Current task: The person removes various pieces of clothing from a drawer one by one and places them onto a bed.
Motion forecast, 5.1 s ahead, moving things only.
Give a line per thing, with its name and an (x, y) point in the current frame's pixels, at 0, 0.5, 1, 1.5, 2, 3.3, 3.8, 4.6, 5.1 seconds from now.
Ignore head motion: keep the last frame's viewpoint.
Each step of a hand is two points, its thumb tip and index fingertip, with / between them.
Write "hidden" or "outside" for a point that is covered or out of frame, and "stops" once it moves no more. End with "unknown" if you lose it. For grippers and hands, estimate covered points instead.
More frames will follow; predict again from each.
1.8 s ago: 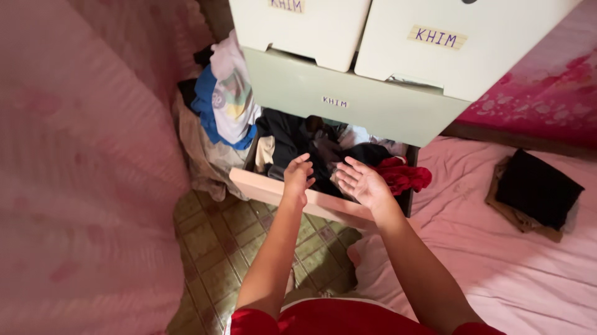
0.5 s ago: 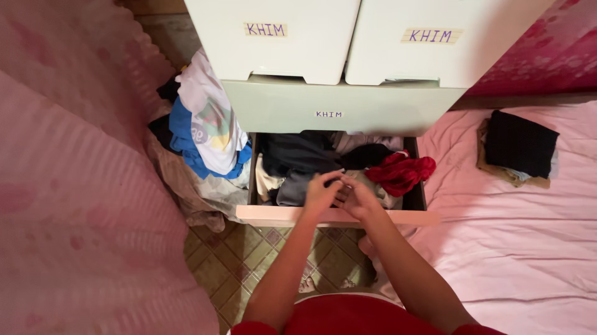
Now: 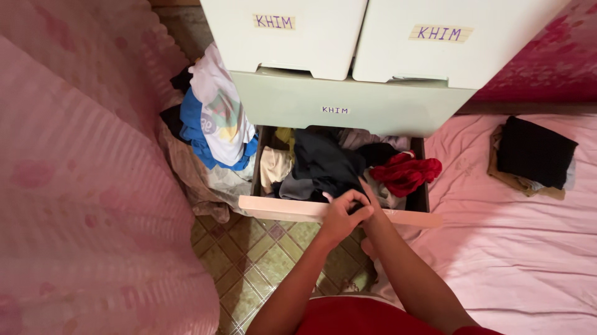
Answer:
black garment: (326, 166) (340, 170) (330, 140) (341, 139) (343, 163) (290, 225) outside outside outside
left hand: (370, 207)/(366, 206) (312, 184)/(316, 185) (332, 189)/(318, 169) (312, 170)/(310, 163) (316, 152)/(327, 148) (256, 240)/(260, 221) outside outside outside
right hand: (358, 179)/(345, 176) (356, 157)/(346, 152) (355, 133)/(348, 110) (390, 131)/(379, 114) (359, 157)/(362, 142) (307, 215)/(298, 199) outside/(190, 319) outside outside

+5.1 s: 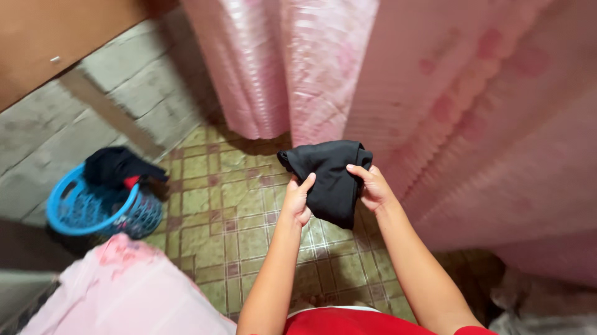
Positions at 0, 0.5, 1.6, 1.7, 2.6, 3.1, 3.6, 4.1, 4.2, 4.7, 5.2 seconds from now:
black garment: (330, 179) (284, 192) outside outside outside outside stops
left hand: (314, 175)/(308, 160) (263, 197)/(256, 185) outside outside outside outside outside outside outside (90, 264)/(105, 241) (186, 217)/(197, 201)
right hand: (349, 167)/(344, 159) (295, 177)/(290, 172) outside outside outside outside outside outside (4, 279)/(2, 262) (148, 236)/(149, 216) (238, 203)/(238, 187)

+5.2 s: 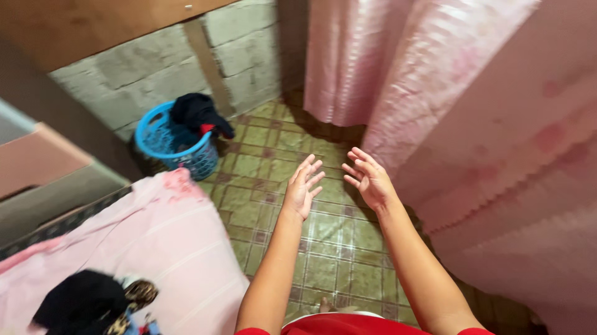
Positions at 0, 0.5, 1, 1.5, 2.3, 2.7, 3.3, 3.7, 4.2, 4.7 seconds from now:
left hand: (308, 166)/(313, 156) (363, 148)/(369, 143) (390, 138)/(399, 136) (420, 169)/(432, 169) outside outside outside outside outside outside
right hand: (358, 162)/(354, 149) (414, 152)/(411, 142) (439, 156)/(439, 148) (464, 198)/(470, 191) outside outside outside outside outside outside

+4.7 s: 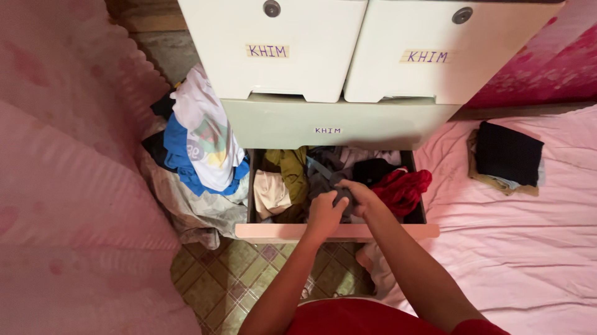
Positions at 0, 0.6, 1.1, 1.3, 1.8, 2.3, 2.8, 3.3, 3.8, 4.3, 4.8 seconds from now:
yellow and gray bag: (334, 188) (338, 195) (344, 203) (344, 203) (282, 194) (261, 224) (221, 259) (247, 280) (256, 257) (210, 232) (178, 199)
left hand: (346, 198)/(336, 201) (321, 200)/(317, 191) (328, 188)/(316, 165) (335, 187)/(330, 171) (306, 200)/(294, 197) (283, 234)/(277, 226) (243, 275)/(235, 263) (260, 303)/(247, 285) (264, 277)/(254, 266) (174, 251)/(180, 246) (122, 209)/(135, 204)
right hand: (338, 182)/(335, 185) (344, 186)/(345, 183) (346, 197)/(343, 190) (346, 204)/(344, 195) (366, 193)/(358, 184) (338, 212)/(348, 191) (286, 214)/(280, 196) (301, 255)/(290, 235) (292, 250)/(280, 230) (224, 229)/(218, 207) (193, 200)/(194, 182)

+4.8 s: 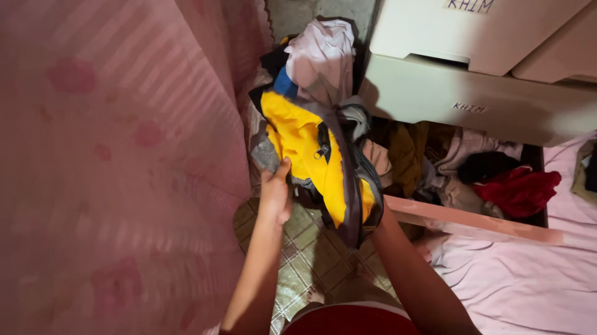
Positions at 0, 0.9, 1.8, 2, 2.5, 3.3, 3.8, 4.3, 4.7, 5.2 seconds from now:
yellow and gray bag: (317, 163) (313, 79) (313, 67) (310, 63) (317, 67) stops
left hand: (287, 159)/(289, 158) (286, 48)/(287, 38) (300, 71)/(300, 68) (299, 69)/(300, 67) (297, 81)/(298, 77) (320, 136)/(320, 128) (356, 180)/(355, 169) (396, 202)/(394, 191) (415, 182)/(402, 171) (430, 182)/(409, 177)
right hand: (339, 166)/(337, 149) (340, 65)/(333, 60) (342, 93)/(341, 99) (338, 84)/(336, 90) (337, 87)/(339, 88) (363, 123)/(359, 120) (404, 164)/(395, 157) (446, 190)/(434, 182) (461, 175)/(446, 170) (455, 163)/(440, 162)

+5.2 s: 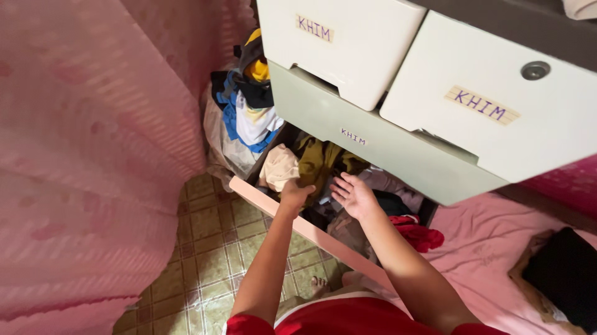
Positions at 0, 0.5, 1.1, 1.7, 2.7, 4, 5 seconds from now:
olive green garment: (319, 163) (321, 171) (302, 183) (261, 181) outside outside outside
left hand: (314, 187)/(302, 178) (331, 205)/(329, 207) (275, 201)/(268, 171) (195, 204)/(212, 190) outside outside outside
right hand: (348, 177)/(342, 174) (345, 171)/(333, 174) (334, 182)/(331, 175) (313, 165)/(290, 146) outside outside outside

